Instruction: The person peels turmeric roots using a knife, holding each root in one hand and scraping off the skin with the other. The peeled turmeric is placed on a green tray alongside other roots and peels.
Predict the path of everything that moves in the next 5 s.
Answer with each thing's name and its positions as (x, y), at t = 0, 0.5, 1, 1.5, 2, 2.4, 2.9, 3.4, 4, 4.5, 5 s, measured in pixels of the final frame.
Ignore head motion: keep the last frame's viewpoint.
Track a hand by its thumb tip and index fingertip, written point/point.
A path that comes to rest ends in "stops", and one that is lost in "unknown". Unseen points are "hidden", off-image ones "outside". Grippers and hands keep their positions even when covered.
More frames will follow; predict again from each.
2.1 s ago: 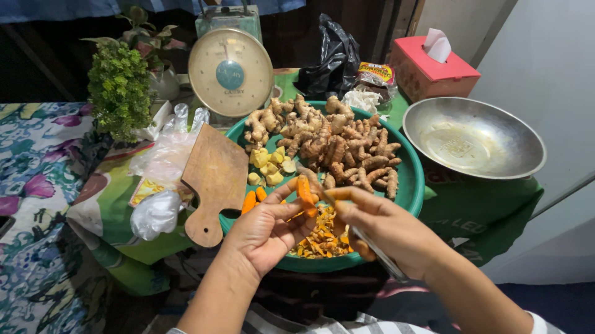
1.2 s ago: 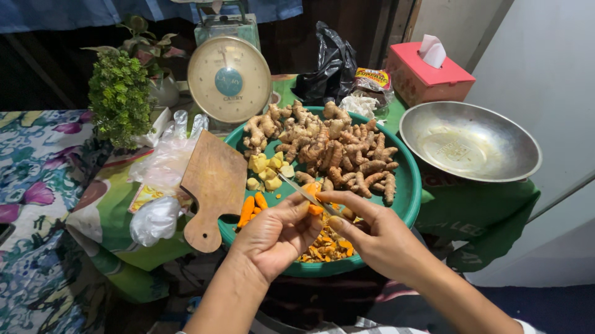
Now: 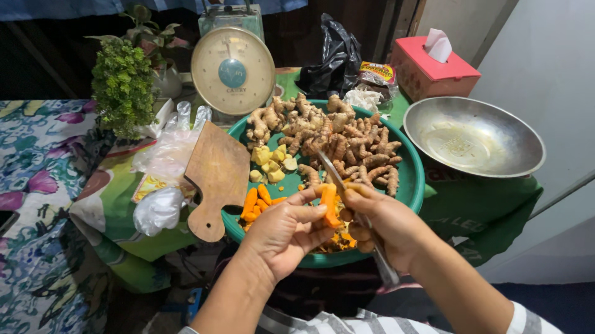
steel kitchen knife: (358, 215) (361, 214) (323, 211) (325, 202) (375, 206) (389, 213) stops
thick peeled turmeric piece: (329, 204) (309, 194) (309, 194) (315, 200) (258, 190) (244, 195) (258, 199) (254, 200) (249, 202) stops
pile of turmeric peels: (337, 238) (337, 238) (337, 238) (337, 238) (337, 238) (337, 238) (337, 238) (337, 238) (342, 224) (340, 227) (344, 222)
left hand: (319, 207)/(322, 193) (302, 196)/(307, 184) (303, 203)/(306, 190) (307, 203)/(311, 197) (259, 199)/(253, 185) (248, 201)/(242, 190) (258, 213)/(253, 196) (293, 225)/(285, 200) (334, 250)/(335, 229) (345, 236)/(306, 201) (352, 237)/(331, 199)
right hand: (348, 192)/(337, 196) (352, 195)/(350, 197) (333, 223)/(317, 196) (332, 208)/(316, 197) (372, 199)/(364, 214) (367, 214)/(375, 217) (366, 217)/(367, 215) (365, 217)/(366, 217) (363, 217)/(366, 218) (364, 219)/(364, 222) (367, 218)/(367, 223)

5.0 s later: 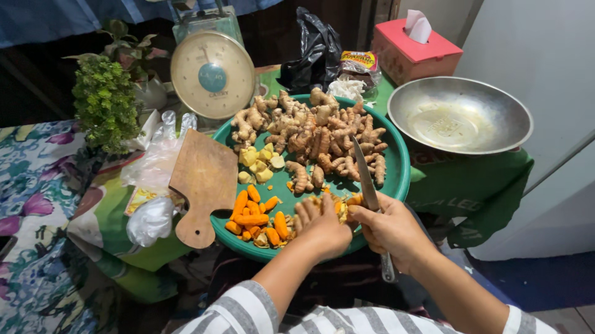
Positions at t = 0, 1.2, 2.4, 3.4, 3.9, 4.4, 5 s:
steel kitchen knife: (373, 204) (371, 202) (372, 202) (372, 203) (363, 180) (348, 178) (371, 194)
curved unpeeled turmeric root: (298, 175) hidden (272, 168) (262, 170) stops
pile of turmeric peels: (330, 213) (332, 222) (332, 222) (338, 225) (338, 219) (332, 225) (331, 224)
left hand: (342, 228)/(320, 191) (315, 135)/(299, 117) (319, 182)/(301, 167) (343, 198)/(337, 183) (324, 221)/(315, 215) (323, 233)/(316, 223) (254, 219)/(255, 203)
right hand: (352, 208)/(353, 213) (351, 205)/(350, 204) (352, 207)/(346, 197) (352, 210)/(345, 195) (350, 193)/(343, 195) (336, 190)/(341, 189) (355, 200)/(350, 198)

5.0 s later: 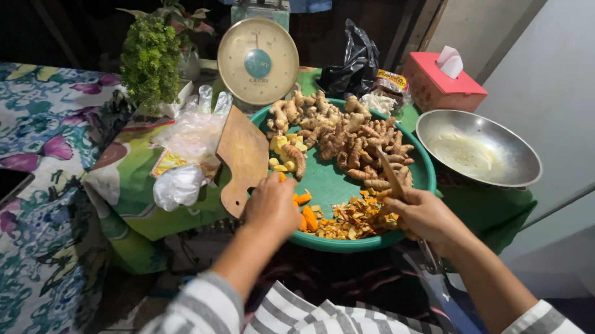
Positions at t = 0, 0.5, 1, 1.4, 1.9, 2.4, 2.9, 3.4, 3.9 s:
steel kitchen knife: (402, 199) (411, 208) (406, 206) (390, 204) (416, 187) (373, 165) (385, 160) (398, 154) (396, 190)
slender turmeric piece: hidden hidden hidden hidden hidden hidden (337, 178) (354, 171) (359, 192)
small peeled turmeric piece: hidden (284, 185) (282, 163) hidden hidden hidden hidden hidden hidden
left hand: (290, 202)/(292, 188) (282, 190)/(283, 181) (273, 162)/(265, 161) (304, 199)/(290, 182) (319, 213)/(307, 185) (309, 220)/(302, 199) (349, 213)/(344, 198) (358, 181)/(356, 172) (370, 201)/(372, 194)
right hand: (387, 202)/(379, 200) (394, 201)/(387, 211) (389, 204)/(384, 211) (374, 208)/(372, 213) (406, 196)/(402, 192) (373, 185)/(382, 177) (363, 166)/(370, 157) (378, 160)/(381, 163) (376, 184)/(376, 193)

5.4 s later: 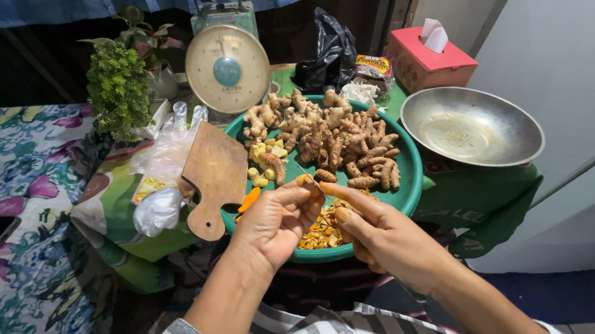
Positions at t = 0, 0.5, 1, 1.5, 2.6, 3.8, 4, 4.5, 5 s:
steel kitchen knife: (333, 204) (358, 221) (360, 221) (329, 200) (329, 191) (326, 199) stops
slender turmeric piece: (308, 184) (325, 196) (330, 197) (308, 181) (319, 187) (303, 179) (305, 181) (307, 181) (310, 181)
left hand: (305, 191)/(306, 181) (316, 195)/(319, 190) (319, 201)/(331, 189) (302, 190)/(302, 179) (314, 187)/(322, 179) (300, 192)/(302, 178) (301, 193)/(301, 178) (303, 188)/(305, 178) (307, 192)/(309, 179)
right hand: (339, 214)/(320, 189) (343, 197)/(329, 188) (344, 196)/(334, 190) (331, 213)/(319, 183) (333, 194)/(324, 187) (332, 211)/(317, 185) (332, 213)/(316, 182) (333, 210)/(318, 186) (330, 206)/(313, 183)

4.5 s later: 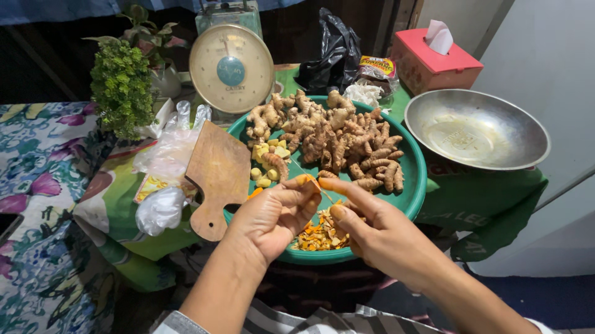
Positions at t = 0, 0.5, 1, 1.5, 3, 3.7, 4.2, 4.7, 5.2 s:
steel kitchen knife: (329, 199) (331, 200) (349, 214) (338, 203) (348, 214) (367, 214) (339, 219) (325, 208) (334, 213)
slender turmeric piece: (310, 183) (312, 184) (325, 196) (308, 182) (325, 202) (308, 189) stops
left hand: (305, 191)/(307, 180) (310, 194)/(312, 181) (317, 197)/(323, 187) (305, 193)/(309, 177) (319, 206)/(325, 194) (303, 197)/(301, 182) (302, 204)/(303, 184) (302, 204)/(307, 185) (304, 201)/(308, 185)
right hand: (336, 213)/(321, 188) (333, 209)/(316, 186) (335, 196)/(323, 185) (339, 203)/(323, 181) (336, 196)/(329, 191) (353, 184)/(334, 190) (342, 207)/(327, 201) (334, 217)/(315, 193) (343, 215)/(318, 189)

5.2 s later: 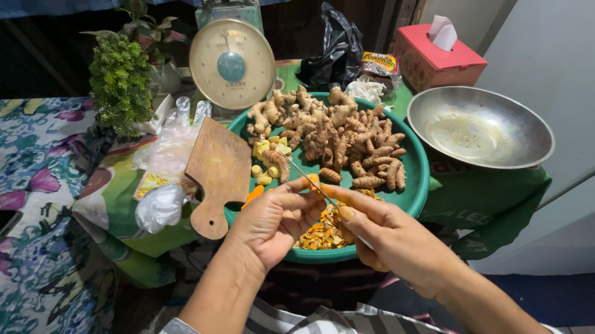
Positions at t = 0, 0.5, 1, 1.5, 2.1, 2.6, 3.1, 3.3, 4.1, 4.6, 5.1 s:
steel kitchen knife: (337, 211) (339, 209) (334, 203) (357, 209) (330, 207) (330, 208) (329, 205) (334, 204) (335, 202) (355, 216) (378, 213)
slender turmeric piece: (313, 182) (315, 184) (323, 191) (330, 193) (311, 185) (313, 186) (317, 189) (323, 192) (328, 206) (324, 204) (237, 191)
left hand: (306, 199)/(311, 182) (310, 196)/(315, 185) (316, 197)/(319, 190) (322, 197)/(328, 187) (307, 194)/(305, 179) (304, 203)/(305, 184) (310, 204)/(314, 187) (316, 205)/(321, 189) (319, 212)/(329, 199) (324, 214)/(320, 201) (243, 200)/(237, 186)
right hand: (347, 213)/(322, 186) (344, 212)/(324, 188) (339, 209)/(324, 186) (356, 195)/(339, 189) (338, 214)/(320, 190) (338, 211)/(321, 193) (334, 212)/(325, 198) (339, 212)/(325, 192) (342, 202)/(328, 199) (355, 200)/(345, 210) (376, 199)/(368, 204)

